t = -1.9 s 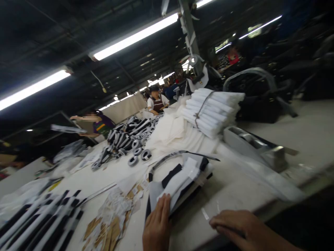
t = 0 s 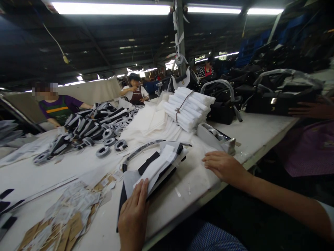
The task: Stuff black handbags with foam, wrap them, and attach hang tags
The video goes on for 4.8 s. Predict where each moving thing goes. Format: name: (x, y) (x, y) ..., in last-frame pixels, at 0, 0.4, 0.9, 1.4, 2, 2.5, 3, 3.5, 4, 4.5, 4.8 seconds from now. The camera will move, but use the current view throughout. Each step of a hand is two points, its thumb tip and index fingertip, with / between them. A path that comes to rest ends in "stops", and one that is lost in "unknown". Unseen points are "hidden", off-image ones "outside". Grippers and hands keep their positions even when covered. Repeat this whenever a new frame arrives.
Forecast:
black handbag wrapped in white foam: (153, 172) (153, 172) (149, 162) (154, 165) (164, 181) (163, 181) (164, 179) (169, 173) (171, 175) (169, 177) (165, 178)
white tissue paper strip: hidden hidden hidden hidden hidden (147, 165) (137, 163) (162, 199) (170, 209) (173, 210) (172, 206)
left hand: (141, 199)/(146, 181) (140, 199)/(145, 180) (135, 196)/(132, 176) (141, 192)/(142, 177) (164, 203)/(168, 189) (168, 203)/(171, 189) (169, 201)/(171, 188) (166, 203)/(168, 194) (163, 211)/(164, 200) (163, 210)/(165, 195) (164, 210)/(166, 195)
right hand: (208, 168)/(204, 171) (190, 188)/(189, 170) (151, 181)/(144, 175) (158, 201)/(152, 196) (148, 163)/(151, 161) (141, 163)/(144, 163) (129, 156)/(131, 157) (164, 196)/(157, 203) (177, 203)/(166, 209) (153, 178)/(150, 175) (146, 182)/(150, 185)

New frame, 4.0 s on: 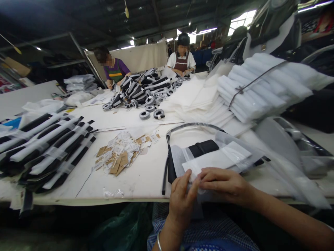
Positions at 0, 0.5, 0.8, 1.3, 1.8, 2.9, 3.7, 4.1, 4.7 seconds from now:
black handbag wrapped in white foam: (211, 160) (209, 162) (203, 161) (207, 159) (211, 161) (209, 159) stops
white tissue paper strip: (201, 190) (204, 192) (204, 189) (204, 188) (201, 189) (202, 200) (199, 193) (203, 204) (196, 176)
left hand: (193, 187)/(197, 180) (195, 187)/(199, 176) (195, 187)/(200, 176) (196, 186)/(200, 174) (195, 186)/(198, 173) (183, 181)/(196, 169) (184, 183)/(197, 169) (185, 181)/(195, 169) (191, 191)/(196, 170)
right hand: (213, 190)/(201, 189) (188, 154)/(184, 150) (179, 155)/(181, 159) (229, 204)/(223, 199) (203, 209)/(197, 208) (212, 218)/(206, 218) (205, 206)/(198, 204) (213, 216)/(203, 214) (200, 178)/(195, 175)

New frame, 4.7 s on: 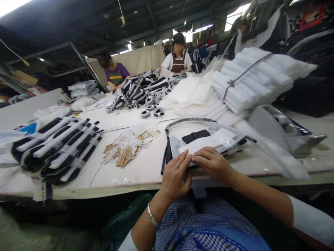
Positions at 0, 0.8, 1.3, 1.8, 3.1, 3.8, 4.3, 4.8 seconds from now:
black handbag wrapped in white foam: (204, 144) (203, 146) (203, 146) (199, 142) (195, 145) stops
left hand: (189, 174)/(192, 154) (187, 165)/(192, 163) (188, 166)/(193, 163) (186, 166)/(190, 162) (184, 165)/(192, 155) stops
right hand: (195, 161)/(191, 159) (205, 187)/(194, 184) (206, 190)/(197, 188) (189, 151)/(186, 156) (298, 114)/(295, 120) unknown

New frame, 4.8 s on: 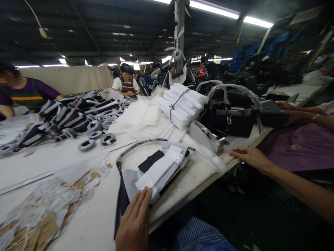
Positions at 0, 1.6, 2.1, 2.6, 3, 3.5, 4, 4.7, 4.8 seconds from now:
black handbag wrapped in white foam: (154, 172) (153, 174) (150, 175) (147, 176) (154, 177) (153, 174) (151, 175) (151, 177) (152, 178)
right hand: (230, 152)/(229, 153) (146, 184)/(143, 181) unknown

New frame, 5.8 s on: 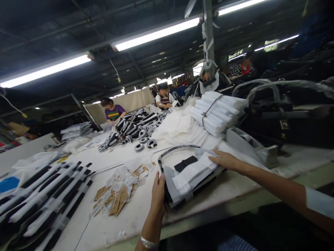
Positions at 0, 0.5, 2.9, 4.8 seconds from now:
black handbag wrapped in white foam: (190, 174) (178, 177) (170, 166) hidden
left hand: (163, 173)/(158, 171) (124, 167)/(130, 157) (161, 136)/(165, 137) unknown
right hand: (209, 158)/(206, 155) (200, 151)/(198, 144) (169, 141)/(163, 144) (292, 154)/(296, 156)

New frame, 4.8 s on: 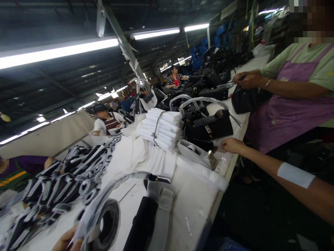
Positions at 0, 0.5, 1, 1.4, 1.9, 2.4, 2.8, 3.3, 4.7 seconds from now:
coiled black strap: hidden hidden hidden hidden (105, 232) (99, 237) (97, 243) hidden hidden
brown cardboard strip: hidden hidden (225, 148) (196, 167) (181, 185) (171, 165) (146, 226) (140, 239) (108, 247)
brown cardboard strip: hidden hidden hidden (194, 170) (180, 189) (184, 203) hidden hidden hidden

